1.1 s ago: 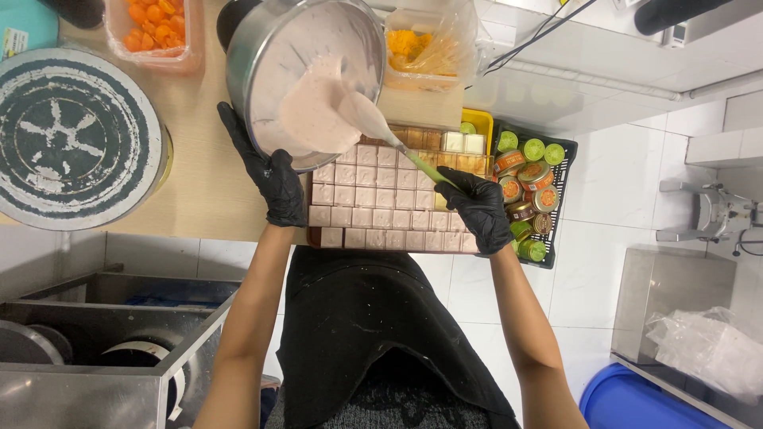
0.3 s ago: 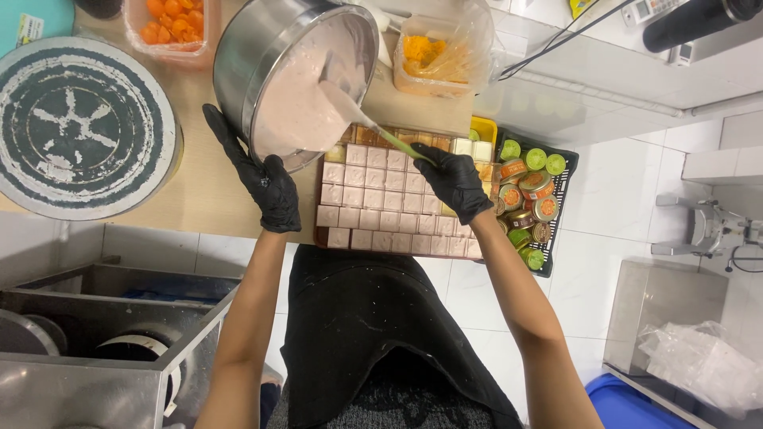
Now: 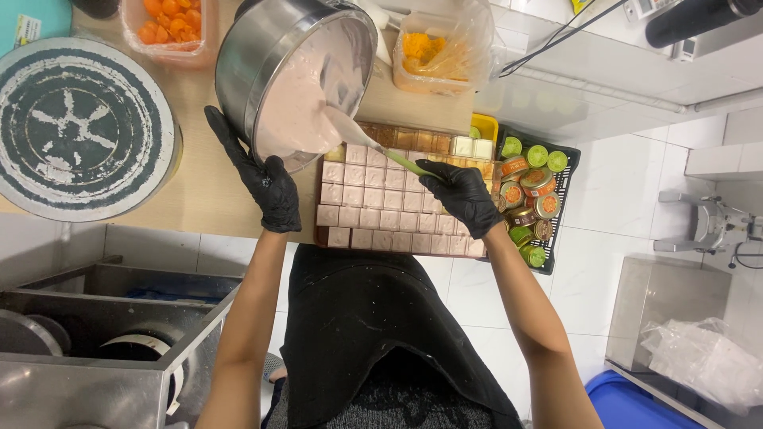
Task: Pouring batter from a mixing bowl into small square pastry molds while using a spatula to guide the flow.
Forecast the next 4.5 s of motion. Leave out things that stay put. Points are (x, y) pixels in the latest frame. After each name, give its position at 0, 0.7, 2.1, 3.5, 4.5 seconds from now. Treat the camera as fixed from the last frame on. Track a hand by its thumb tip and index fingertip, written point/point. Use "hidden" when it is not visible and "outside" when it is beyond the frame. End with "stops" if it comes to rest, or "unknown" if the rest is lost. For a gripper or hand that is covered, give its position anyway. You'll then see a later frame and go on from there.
stainless steel mixing bowl: (297, 81) (303, 83) (299, 83) (417, 71) (504, 136)
green-handled spatula: (384, 150) (393, 154) (391, 143) (490, 217) (580, 155)
left hand: (277, 150)/(211, 118) (282, 155)/(217, 120) (280, 155)/(213, 120) (378, 148)/(373, 133) (439, 148)/(444, 129)
right hand: (423, 183)/(419, 165) (430, 186)/(429, 167) (431, 181)/(432, 163) (524, 258)/(524, 240) (605, 176)/(595, 158)

